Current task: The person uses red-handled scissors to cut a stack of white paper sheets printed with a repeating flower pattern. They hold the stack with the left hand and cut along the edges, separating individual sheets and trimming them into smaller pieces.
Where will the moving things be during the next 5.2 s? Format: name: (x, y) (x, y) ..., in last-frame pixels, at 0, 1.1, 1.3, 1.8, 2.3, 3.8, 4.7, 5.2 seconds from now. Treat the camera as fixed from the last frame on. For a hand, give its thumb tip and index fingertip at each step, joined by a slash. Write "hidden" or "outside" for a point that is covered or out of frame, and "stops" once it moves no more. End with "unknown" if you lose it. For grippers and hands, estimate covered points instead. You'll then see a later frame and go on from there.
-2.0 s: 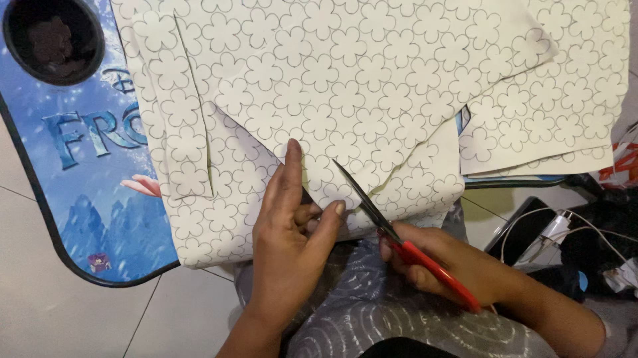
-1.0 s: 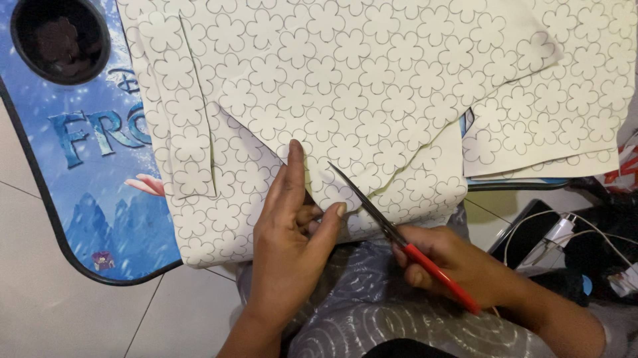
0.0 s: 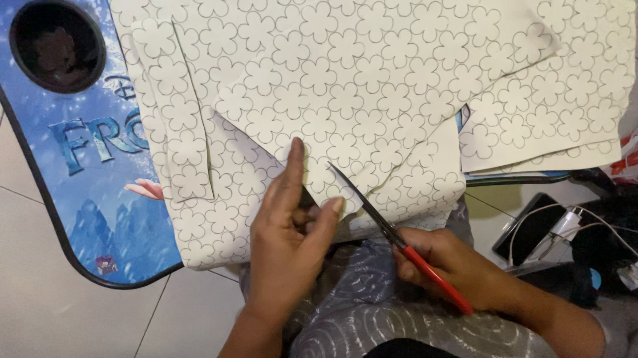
red-handled scissors: (401, 245) (388, 242) (387, 241) (388, 237) (389, 238) (381, 239) (382, 238) (383, 231)
flower-patterned paper sheet: (377, 92) (386, 95) (387, 96) (387, 101) (389, 103) (388, 111) (399, 108) (408, 106)
left hand: (338, 205)/(294, 141) (341, 207)/(291, 143) (340, 209)/(289, 144) (341, 215)/(292, 147) (342, 216)/(291, 146) (332, 215)/(274, 146) (311, 204)/(263, 152) (326, 212)/(273, 151)
right hand: (394, 267)/(411, 269) (396, 260)/(391, 272) (396, 262)/(394, 275) (393, 257)/(390, 267) (388, 257)/(401, 267) (377, 264)/(394, 266) (391, 259)/(383, 265) (382, 255)/(378, 253)

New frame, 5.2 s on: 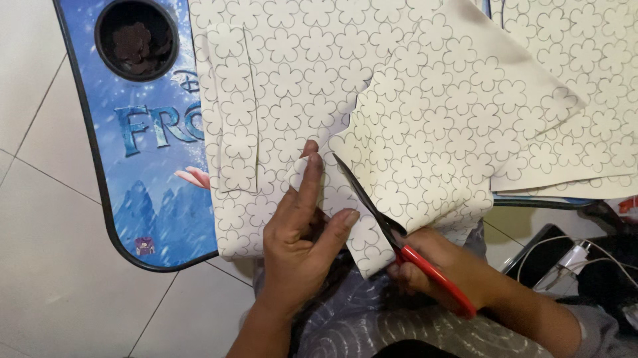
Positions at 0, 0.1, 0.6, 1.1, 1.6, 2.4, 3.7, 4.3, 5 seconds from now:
red-handled scissors: (399, 245) (398, 244) (396, 246) (399, 244) (397, 239) (388, 230) (439, 254) (476, 287) (465, 290)
flower-patterned paper sheet: (444, 124) (444, 125) (442, 125) (445, 124) (443, 125) (445, 125) (429, 130) (411, 117) (402, 122)
flower-patterned paper strip: (342, 209) (342, 209) (339, 208) (340, 205) (340, 207) (344, 209) (235, 100) stops
left hand: (353, 218)/(311, 154) (352, 216)/(312, 153) (350, 218)/(309, 152) (348, 222)/(304, 148) (339, 208)/(311, 160) (352, 216)/(313, 158) (364, 237)/(324, 170) (378, 209)/(331, 147) (373, 220)/(341, 156)
right hand: (397, 268)/(392, 266) (395, 270)/(398, 278) (394, 268)/(402, 282) (398, 267)/(407, 273) (393, 265)/(406, 272) (383, 250)/(367, 239) (442, 289)/(438, 268) (483, 325)/(446, 287) (470, 328)/(445, 285)

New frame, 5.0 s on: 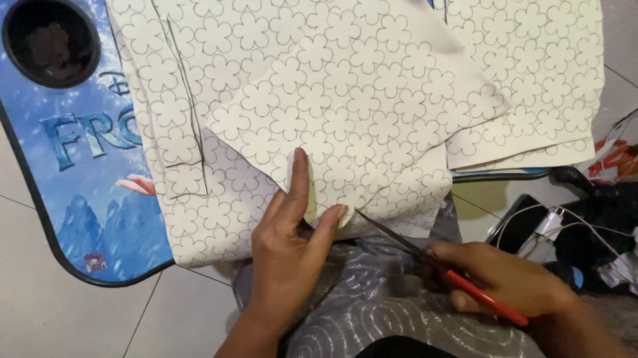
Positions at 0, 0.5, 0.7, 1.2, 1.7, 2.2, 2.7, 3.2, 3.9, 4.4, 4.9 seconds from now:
red-handled scissors: (442, 270) (442, 276) (437, 275) (411, 264) (411, 265) (408, 263) (409, 262) (408, 262) (399, 255) (397, 256) (391, 247)
flower-patterned paper sheet: (359, 107) (353, 113) (354, 111) (361, 113) (360, 113) (361, 113) (360, 113) (362, 111) (372, 118) stops
left hand: (341, 210)/(300, 148) (328, 219)/(288, 153) (333, 222)/(291, 156) (350, 229)/(307, 164) (348, 230)/(306, 165) (348, 227)/(307, 163) (346, 228)/(306, 162) (344, 224)/(303, 166) (350, 228)/(304, 171) stops
right hand: (447, 306)/(424, 266) (447, 311)/(429, 255) (436, 311)/(418, 263) (409, 300)/(396, 274) (411, 301)/(402, 277) (404, 289)/(410, 280) (406, 288)/(419, 278) (405, 289)/(419, 278) (393, 277)/(394, 274) (400, 275)/(403, 282) (393, 272)/(378, 269)

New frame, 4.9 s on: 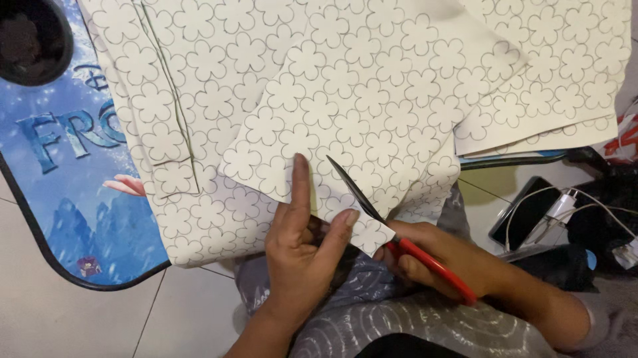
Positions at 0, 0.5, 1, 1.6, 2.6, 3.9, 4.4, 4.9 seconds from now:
red-handled scissors: (396, 238) (400, 240) (402, 243) (400, 242) (382, 236) (376, 222) (380, 219) (378, 215)
flower-patterned paper sheet: (371, 101) (371, 107) (374, 113) (377, 117) (380, 120) (400, 106) stops
left hand: (352, 217)/(299, 161) (352, 220)/(291, 158) (345, 223)/(282, 154) (328, 209)/(270, 154) (324, 216)/(261, 153) (328, 208)/(269, 152) (326, 209)/(267, 150) (323, 206)/(263, 151)
right hand: (399, 264)/(383, 260) (399, 264)/(403, 264) (396, 267)/(409, 264) (402, 267)/(405, 264) (383, 255)/(391, 261) (369, 246)/(354, 226) (374, 241)/(372, 232) (374, 238)/(388, 237)

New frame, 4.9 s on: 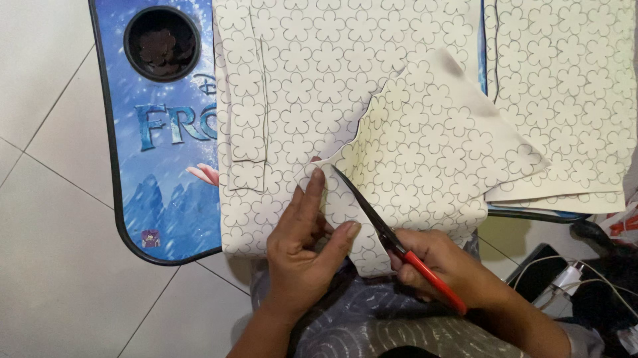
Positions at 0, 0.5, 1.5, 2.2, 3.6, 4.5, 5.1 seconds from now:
red-handled scissors: (399, 249) (397, 240) (415, 237) (422, 223) (434, 282) (427, 285) (429, 284)
flower-patterned paper sheet: (437, 153) (447, 153) (422, 156) (424, 147) (387, 138) (391, 142) (394, 142)
flower-patterned paper strip: (347, 215) (362, 229) (241, 89) (261, 81) stops
left hand: (356, 227)/(316, 168) (369, 248)/(337, 182) (256, 95)/(191, 35) (391, 246)/(366, 213) (359, 223)/(349, 169) (375, 241)/(344, 174) (377, 242)/(346, 174)
right hand: (393, 269)/(404, 272) (398, 263)/(364, 238) (421, 258)/(402, 262) (426, 236)/(406, 245) (432, 309)/(422, 288) (426, 316)/(413, 291) (420, 313)/(421, 299)

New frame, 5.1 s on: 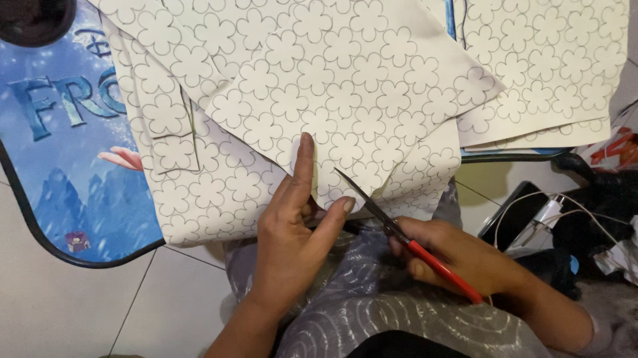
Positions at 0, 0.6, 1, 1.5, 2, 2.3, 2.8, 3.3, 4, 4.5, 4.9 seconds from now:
red-handled scissors: (408, 241) (412, 243) (408, 241) (402, 235) (385, 217) (383, 217) (388, 220) (387, 222) (374, 223) stops
flower-patterned paper sheet: (354, 92) (352, 92) (352, 91) (342, 85) (330, 64) (330, 64) (333, 70) (334, 79) (340, 80) (341, 73) (343, 84)
left hand: (348, 206)/(304, 136) (350, 204)/(304, 134) (352, 205)/(304, 135) (345, 198)/(291, 120) (340, 184)/(290, 94) (337, 185)/(286, 98) (335, 190)/(288, 101) (327, 197)/(289, 107) (336, 191)/(271, 119) (335, 187)/(269, 119) (325, 178)/(270, 111)
right hand: (400, 272)/(402, 257) (408, 274)/(400, 257) (412, 276)/(404, 254) (397, 263)/(407, 254) (399, 242)/(372, 235) (393, 238)/(384, 244) (397, 241)/(392, 243) (384, 254)/(395, 238) (391, 241)/(356, 249) (383, 243)/(366, 254) (381, 243)/(364, 251)

